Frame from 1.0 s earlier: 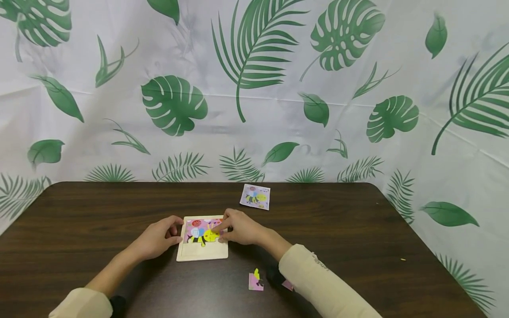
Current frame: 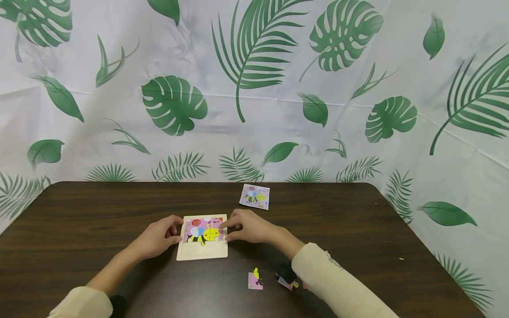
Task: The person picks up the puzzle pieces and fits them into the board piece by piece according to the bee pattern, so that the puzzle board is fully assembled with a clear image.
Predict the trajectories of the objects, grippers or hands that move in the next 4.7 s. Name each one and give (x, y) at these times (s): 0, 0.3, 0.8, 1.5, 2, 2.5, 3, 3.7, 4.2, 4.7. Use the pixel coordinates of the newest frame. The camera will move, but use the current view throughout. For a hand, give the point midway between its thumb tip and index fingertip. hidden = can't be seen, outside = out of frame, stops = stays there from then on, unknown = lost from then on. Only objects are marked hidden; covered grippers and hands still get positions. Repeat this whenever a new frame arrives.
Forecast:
pink puzzle corner piece with yellow and black bee tail: (255, 280) (255, 280) (255, 280) (254, 281) (254, 281) (255, 281) (253, 276) (251, 276) (242, 269) (216, 259)
right hand: (226, 235) (236, 238) (255, 259) (263, 286) (263, 284) (262, 284) (261, 280) (259, 279) (249, 270) (224, 260)

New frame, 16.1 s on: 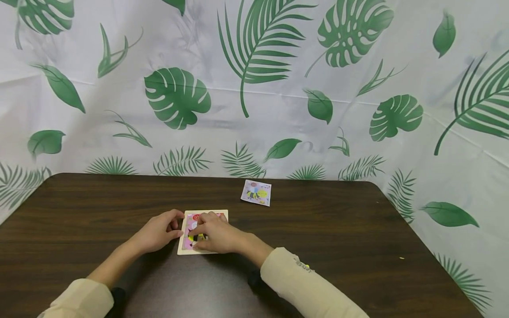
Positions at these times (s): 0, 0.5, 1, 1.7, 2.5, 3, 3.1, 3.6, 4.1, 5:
pink puzzle edge piece with bee legs and yellow stripes: hidden (288, 279) (288, 279) (288, 279) (287, 275) (287, 273) (287, 273) (287, 273) (278, 267) (241, 249)
right hand: (194, 243) (213, 236) (246, 236) (286, 267) (289, 276) (292, 275) (293, 275) (294, 274) (285, 267) (249, 248)

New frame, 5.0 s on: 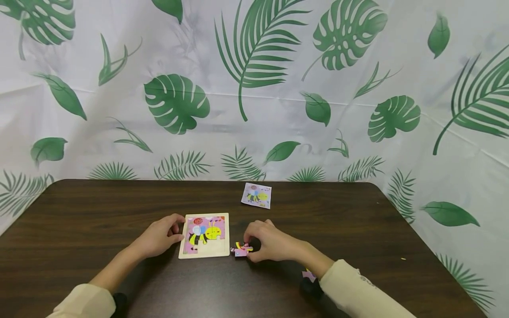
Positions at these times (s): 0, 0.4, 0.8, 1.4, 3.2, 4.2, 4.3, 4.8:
pink puzzle edge piece with bee legs and yellow stripes: (241, 251) (223, 244) (210, 244) (204, 246) stops
right hand: (249, 250) (232, 244) (219, 244) (213, 247) (209, 246) (207, 246) (207, 246) (215, 242)

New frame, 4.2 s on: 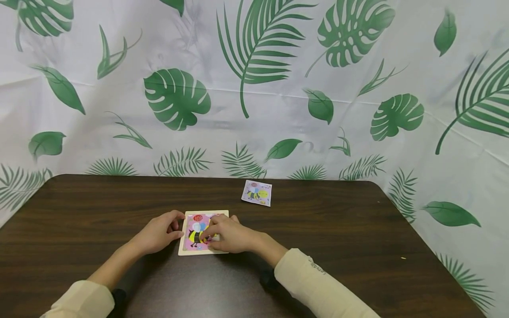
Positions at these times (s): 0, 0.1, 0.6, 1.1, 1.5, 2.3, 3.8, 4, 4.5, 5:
pink puzzle corner piece with yellow tab and orange spot: hidden hidden hidden (310, 275) (310, 275) (311, 278) (311, 278) (309, 277) (298, 270) (275, 257)
right hand: (207, 244) (207, 244) (215, 240) (240, 242) (265, 245) (318, 277) (317, 281) (316, 280) (304, 272) (283, 258)

